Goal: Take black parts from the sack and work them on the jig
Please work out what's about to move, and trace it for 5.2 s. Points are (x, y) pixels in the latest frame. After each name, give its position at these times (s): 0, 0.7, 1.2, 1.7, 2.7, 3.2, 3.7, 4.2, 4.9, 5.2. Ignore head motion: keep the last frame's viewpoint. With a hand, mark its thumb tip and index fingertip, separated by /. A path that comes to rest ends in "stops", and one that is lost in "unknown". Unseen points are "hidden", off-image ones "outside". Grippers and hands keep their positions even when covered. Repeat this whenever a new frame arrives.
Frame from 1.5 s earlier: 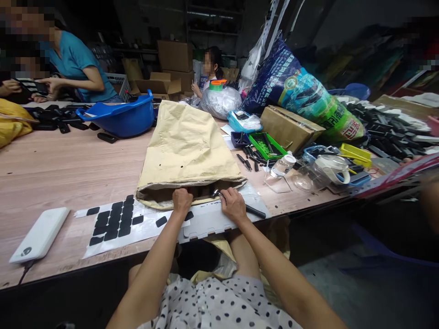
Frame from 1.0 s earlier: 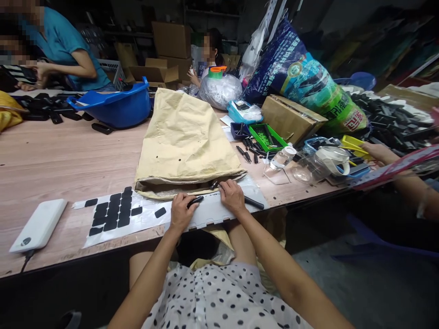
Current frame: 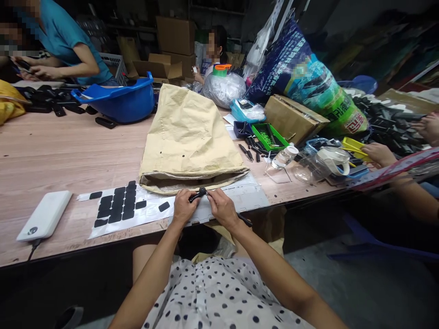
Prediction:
small hammer with black handle: (224, 207) (238, 192) (238, 192) (238, 193) (238, 192) (231, 199) (223, 208) (230, 199) (239, 193) (239, 194)
black plastic part: hidden hidden hidden hidden (191, 184) (196, 194) (193, 196) (197, 195) (205, 234) hidden
left hand: (196, 197)/(197, 196) (197, 198)/(198, 198) (196, 242)/(198, 241) (196, 182)/(197, 183) (192, 187)/(191, 187) (194, 197)/(195, 195) (196, 197)/(196, 194) (195, 199)/(195, 196) (202, 232)/(203, 230) (199, 236)/(200, 236)
right hand: (210, 196)/(204, 192) (222, 186)/(219, 184) (222, 186)/(219, 184) (221, 186)/(218, 183) (221, 185)/(218, 183) (218, 190)/(212, 186) (206, 197)/(201, 194) (217, 189)/(211, 186) (223, 185)/(220, 182) (225, 183)/(222, 181)

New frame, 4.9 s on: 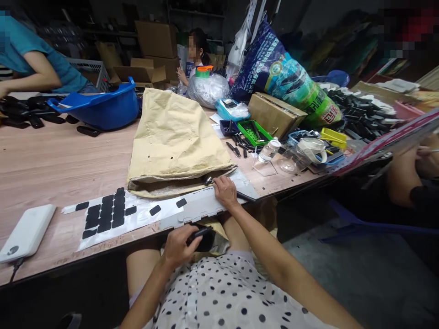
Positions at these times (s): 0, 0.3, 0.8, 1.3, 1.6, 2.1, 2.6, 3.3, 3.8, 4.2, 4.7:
small hammer with black handle: (230, 190) (231, 191) (230, 192) (231, 192) (232, 192) (217, 205) (215, 208) (229, 193) stops
black plastic part: hidden hidden hidden (191, 183) (189, 197) (189, 198) (187, 197) (190, 197) (188, 198) (195, 245) hidden
left hand: (196, 232)/(198, 230) (195, 237)/(196, 237) (196, 169)/(192, 171) (192, 187)/(192, 185) (189, 201)/(190, 196) (188, 202)/(189, 198) (188, 200)/(190, 198) (189, 201)/(189, 198) (186, 203)/(187, 200) (193, 249)/(194, 248) (202, 178)/(201, 177)
right hand: (214, 184)/(212, 181) (216, 182)/(213, 181) (216, 182)/(214, 181) (216, 182)/(214, 181) (217, 182)/(215, 181) (204, 193)/(198, 190) (198, 199)/(193, 196) (215, 184)/(211, 182) stops

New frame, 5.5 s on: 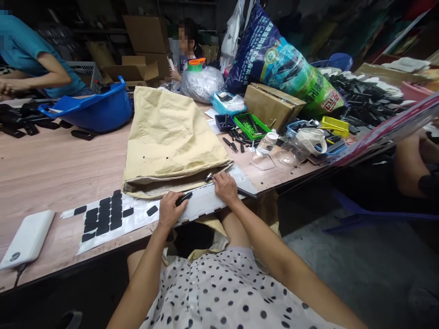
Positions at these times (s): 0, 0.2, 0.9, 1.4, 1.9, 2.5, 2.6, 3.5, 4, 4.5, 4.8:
small hammer with black handle: (231, 186) (228, 191) (214, 206) (219, 196) (227, 189) (226, 189) (226, 189) (225, 191) (226, 189) (214, 204) (214, 207)
left hand: (183, 200)/(184, 197) (184, 200)/(185, 197) (185, 199)/(187, 195) (185, 200)/(185, 197) (183, 196)/(185, 200) (196, 232)/(200, 232) (191, 199)/(194, 200) (186, 176)/(186, 178) (185, 198)/(186, 195) (188, 200)/(189, 197) (188, 199)/(189, 197)
right hand: (214, 180)/(212, 178) (211, 183)/(207, 181) (197, 196)/(191, 193) (204, 186)/(200, 184) (211, 182)/(208, 181) (209, 183)/(207, 181) (209, 183)/(207, 181) (208, 185)/(206, 183) (210, 183)/(207, 182) (196, 194)/(191, 192) (195, 197)/(190, 196)

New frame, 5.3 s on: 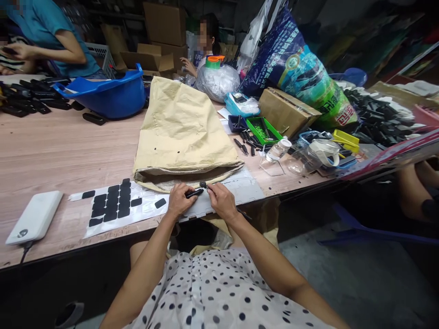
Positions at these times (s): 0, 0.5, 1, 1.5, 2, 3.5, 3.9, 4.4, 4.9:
small hammer with black handle: (223, 202) (239, 188) (241, 188) (240, 189) (238, 190) (219, 206) (215, 207) (220, 205) (235, 188)
left hand: (194, 196)/(194, 193) (199, 196)/(198, 193) (195, 241)/(197, 240) (207, 181)/(208, 177) (203, 177)/(205, 178) (189, 197)/(190, 193) stops
right hand: (209, 189)/(204, 187) (223, 180)/(220, 178) (223, 180)/(221, 179) (223, 181)/(220, 179) (221, 182)/(218, 180) (203, 193)/(197, 189) (198, 197)/(193, 193) (204, 193)/(198, 190) (220, 179)/(217, 177)

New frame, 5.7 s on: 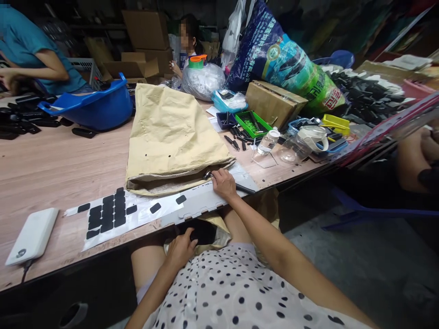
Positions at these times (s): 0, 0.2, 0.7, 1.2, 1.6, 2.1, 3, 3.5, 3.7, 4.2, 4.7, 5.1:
small hammer with black handle: (230, 184) (230, 183) (227, 185) (228, 185) (229, 184) (214, 200) (219, 202) (231, 186) stops
black plastic part: hidden hidden hidden hidden (189, 193) (187, 194) (190, 193) (191, 192) (195, 201) hidden hidden hidden
left hand: (194, 240)/(197, 234) (195, 196)/(197, 200) (187, 147)/(185, 146) unknown
right hand: (212, 178)/(211, 176) (212, 178)/(211, 176) (211, 179)/(209, 177) (211, 179)/(209, 177) (212, 178)/(210, 177) (197, 191)/(190, 187) (204, 189)/(197, 185) (214, 181)/(211, 179) stops

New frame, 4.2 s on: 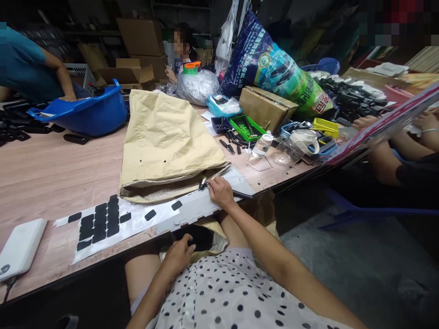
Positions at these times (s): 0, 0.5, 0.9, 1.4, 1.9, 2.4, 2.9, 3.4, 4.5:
small hammer with black handle: (226, 190) (226, 190) (225, 191) (225, 195) (210, 208) (217, 198) (227, 187) stops
black plastic part: hidden hidden (186, 190) (184, 199) (182, 200) (186, 198) (186, 199) (199, 242) hidden
left hand: (193, 241)/(193, 242) (205, 170)/(203, 172) (189, 192)/(188, 190) (183, 201)/(183, 199) (184, 201)/(185, 199) (184, 201)/(185, 199) (185, 200)/(184, 200) (197, 244)/(198, 244) unknown
right hand: (209, 186)/(206, 183) (208, 186)/(207, 187) (208, 187)/(205, 184) (208, 187)/(203, 185) (192, 200)/(186, 196) (202, 189)/(195, 185) (209, 182)/(206, 180) (209, 182)/(206, 180) (208, 186)/(205, 183)

